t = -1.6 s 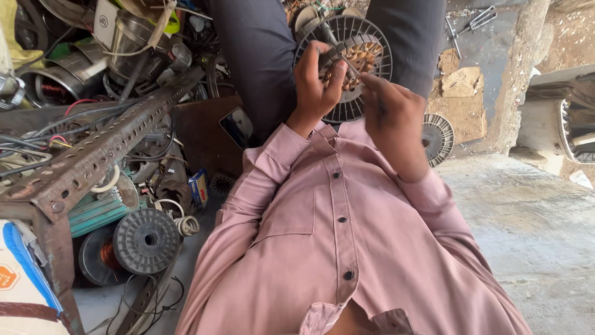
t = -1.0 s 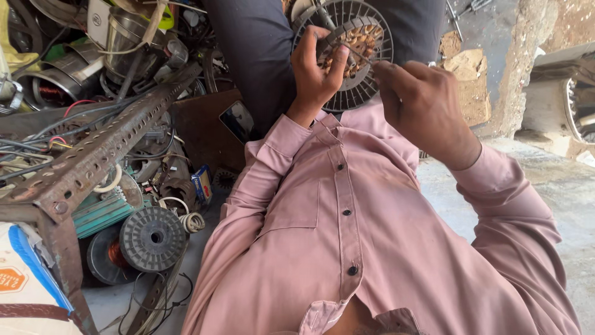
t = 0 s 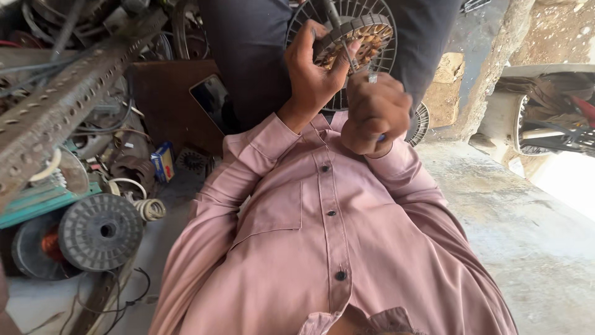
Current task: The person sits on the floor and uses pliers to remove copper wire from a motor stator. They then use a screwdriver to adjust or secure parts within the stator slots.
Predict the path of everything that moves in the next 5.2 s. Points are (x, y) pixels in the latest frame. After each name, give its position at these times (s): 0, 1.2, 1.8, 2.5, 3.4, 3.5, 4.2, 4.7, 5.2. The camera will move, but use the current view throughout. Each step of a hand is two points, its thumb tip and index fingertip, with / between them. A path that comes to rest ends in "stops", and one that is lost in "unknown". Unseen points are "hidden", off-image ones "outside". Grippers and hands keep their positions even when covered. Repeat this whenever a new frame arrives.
blue-handled screwdriver: (355, 67) (376, 87) (368, 70) (362, 80) (349, 69) (346, 62) (360, 84) (360, 73) (385, 44)
left hand: (357, 40)/(331, 42) (331, 26)/(334, 29) (321, 16)/(334, 18) (327, 24)/(337, 27) (313, 14)/(317, 31) (316, 18)/(320, 32) (318, 19)/(323, 35) (318, 19)/(324, 35) (319, 17)/(324, 30)
right hand: (379, 127)/(362, 120) (413, 149)/(387, 134) (427, 114)/(397, 110) (401, 134)/(378, 127) (354, 103)/(351, 104) (351, 91)/(347, 92) (376, 141)/(364, 127) (373, 118)/(360, 110) (446, 8)/(419, 26)

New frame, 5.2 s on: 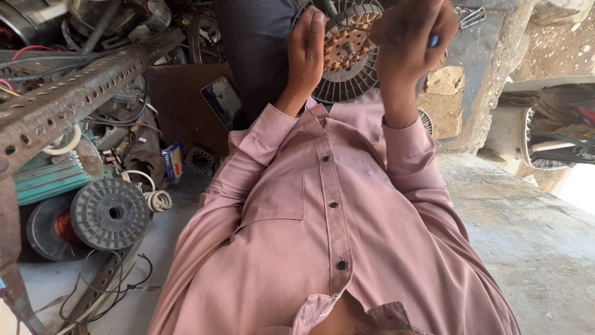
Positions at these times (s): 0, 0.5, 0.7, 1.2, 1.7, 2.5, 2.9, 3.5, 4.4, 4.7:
blue-handled screwdriver: (377, 37) (371, 54) (371, 70) (354, 66) (349, 61) (386, 38) (367, 47) (385, 39) (347, 57) (358, 46)
left hand: (317, 19)/(323, 32) (317, 19)/(324, 32) (318, 19)/(324, 32) (319, 18)/(326, 34) (323, 19)/(329, 36) (326, 21)/(331, 28) (325, 21)/(331, 28) (323, 22)/(332, 25) stops
right hand: (430, 1)/(408, 20) (404, 87)/(387, 90) (386, 110)/(374, 104) (357, 111)/(359, 107) (336, 99)/(344, 101) (458, 26)/(427, 43) (388, 48)/(374, 63) (454, 34)/(421, 49) (341, 100)/(350, 100) (390, 73)/(370, 78)

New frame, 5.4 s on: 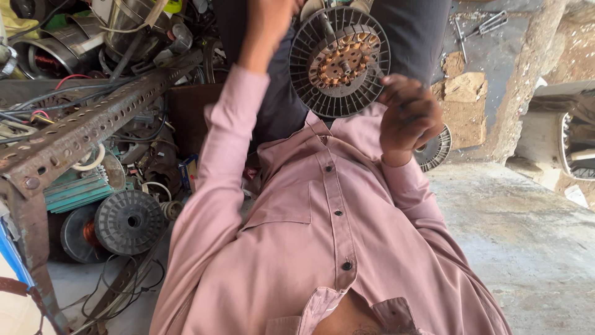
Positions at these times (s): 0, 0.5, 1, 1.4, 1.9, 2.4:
blue-handled screwdriver: (379, 78) (385, 71) (376, 72) (385, 75) (367, 70) (357, 89)
left hand: outside/(313, 10) (343, 47)/(346, 21) (343, 44)/(331, 13) (345, 50)/(333, 27) (346, 50)/(330, 29) (341, 53)/(327, 27)
right hand: (430, 125)/(402, 113) (444, 112)/(410, 106) (444, 91)/(414, 97) (452, 102)/(419, 102) (420, 98)/(392, 101) (381, 134)/(366, 127)

